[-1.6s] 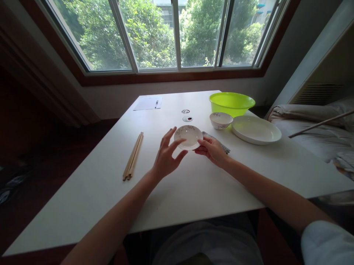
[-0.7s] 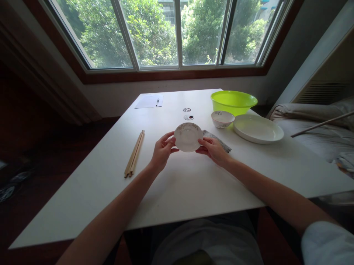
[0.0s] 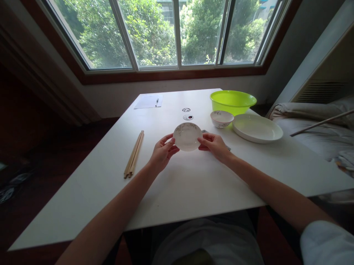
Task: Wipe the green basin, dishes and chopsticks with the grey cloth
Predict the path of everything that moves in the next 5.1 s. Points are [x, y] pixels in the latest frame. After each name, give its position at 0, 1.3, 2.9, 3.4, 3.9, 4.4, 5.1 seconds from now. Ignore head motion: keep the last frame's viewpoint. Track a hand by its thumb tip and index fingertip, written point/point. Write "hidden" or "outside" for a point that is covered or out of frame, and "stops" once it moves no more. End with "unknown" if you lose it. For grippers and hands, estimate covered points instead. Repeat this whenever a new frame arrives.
small white saucer: [188, 137] [237, 132] [233, 138] stops
grey cloth: [218, 140] [211, 145] [203, 144] stops
left hand: [177, 138]/[175, 135] [206, 141]/[213, 142] unknown
right hand: [197, 138]/[197, 138] [238, 140]/[239, 134] [239, 140]/[242, 139] [245, 139]/[245, 139] [208, 127]/[206, 126] [197, 144]/[194, 141] [201, 142]/[199, 139]

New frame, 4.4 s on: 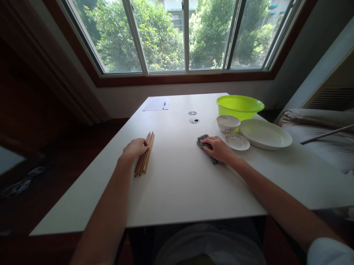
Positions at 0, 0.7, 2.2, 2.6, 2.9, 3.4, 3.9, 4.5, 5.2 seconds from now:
grey cloth: [208, 148] [209, 148] [215, 155] [216, 155] [211, 145] [202, 136] [201, 135] [211, 130] [213, 128]
wooden chopstick: hidden [154, 152] [153, 155] [156, 153] [167, 149] [193, 152] [193, 149] [196, 143] [197, 141]
left hand: [149, 148]/[147, 148] [154, 147]/[150, 147] [158, 149]/[154, 149] [161, 146]/[156, 149] [170, 143]/[169, 147] [199, 149]/[195, 152] [197, 149]/[191, 151] [190, 147]/[191, 151] [188, 147]/[189, 146]
right hand: [204, 147]/[201, 144] [208, 146]/[206, 142] [207, 149]/[208, 146] [214, 141]/[212, 145] [217, 133]/[213, 135] [213, 131]/[213, 130] [215, 130]/[213, 129] [226, 123]/[226, 124] [228, 123]/[228, 125]

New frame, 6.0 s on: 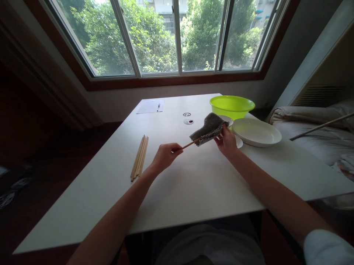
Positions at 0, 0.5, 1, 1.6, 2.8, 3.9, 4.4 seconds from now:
grey cloth: [209, 129] [193, 139] [196, 136] [208, 129] [200, 134] [212, 126] [203, 132]
wooden chopstick: [193, 143] [196, 139] [198, 138] [197, 141] [198, 139] stops
right hand: [222, 122]/[222, 125] [203, 133]/[202, 133] [206, 129]/[206, 130] [220, 121]/[220, 123] [211, 128]/[211, 129] [223, 121]/[224, 121] [215, 124]/[215, 125]

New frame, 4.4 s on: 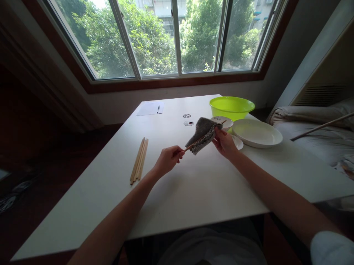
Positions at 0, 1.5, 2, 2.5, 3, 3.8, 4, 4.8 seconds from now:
grey cloth: [202, 134] [213, 128] [206, 133] [193, 144] [196, 145] [201, 170] stops
wooden chopstick: [200, 141] [202, 139] [205, 138] [207, 135] [208, 133] [184, 147] stops
left hand: [185, 152]/[183, 156] [182, 152]/[182, 159] [183, 151]/[182, 157] [185, 156]/[187, 161] [191, 152]/[190, 159] [185, 143]/[185, 145] [183, 141]/[183, 143] [187, 143]/[186, 144]
right hand: [215, 127]/[214, 127] [223, 121]/[224, 123] [216, 126]/[217, 126] [202, 136]/[201, 136] [204, 132]/[203, 133] [185, 151]/[185, 157] stops

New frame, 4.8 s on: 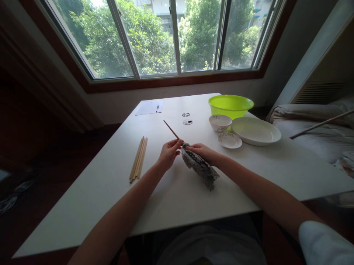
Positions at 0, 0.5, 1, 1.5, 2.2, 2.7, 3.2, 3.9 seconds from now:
grey cloth: [200, 166] [203, 166] [205, 166] [201, 169] [187, 163] [186, 172] [188, 168] [184, 164]
wooden chopstick: [183, 144] [173, 139] [157, 135] [159, 134] [169, 142] [177, 145] [194, 132] [211, 141]
left hand: [184, 141]/[184, 143] [172, 134]/[170, 136] [158, 132]/[157, 134] [163, 132]/[161, 134] [172, 137]/[171, 139] [181, 142]/[179, 144] [179, 148]/[176, 148] [175, 146]/[173, 146]
right hand: [183, 147]/[185, 155] [183, 149]/[186, 157] [188, 151]/[190, 158] [185, 151]/[190, 158] [192, 143]/[192, 141] [181, 155]/[181, 156] [194, 139]/[194, 140] [212, 144]/[213, 144]

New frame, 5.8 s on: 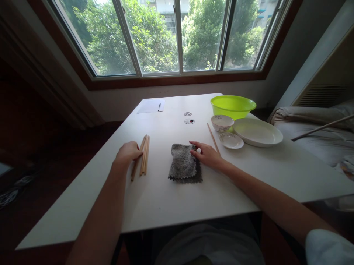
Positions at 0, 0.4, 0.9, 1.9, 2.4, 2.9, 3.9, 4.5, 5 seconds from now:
grey cloth: [185, 163] [185, 163] [186, 158] [193, 145] [195, 146] [196, 145] [203, 141] stops
wooden chopstick: [138, 158] [140, 156] [137, 158] [183, 144] [185, 145] [187, 144] [190, 145] stops
left hand: [142, 154]/[139, 155] [143, 152]/[139, 154] [143, 150]/[139, 152] [182, 147]/[182, 148] [184, 148]/[186, 147] [184, 149]/[188, 147] [182, 153]/[183, 153] stops
right hand: [191, 151]/[190, 142] [190, 152]/[190, 151] [194, 150]/[193, 143] [205, 133]/[202, 134] [206, 132]/[204, 133] [206, 131]/[204, 133] [213, 127]/[213, 129] [215, 125]/[214, 127] [215, 125]/[216, 128]

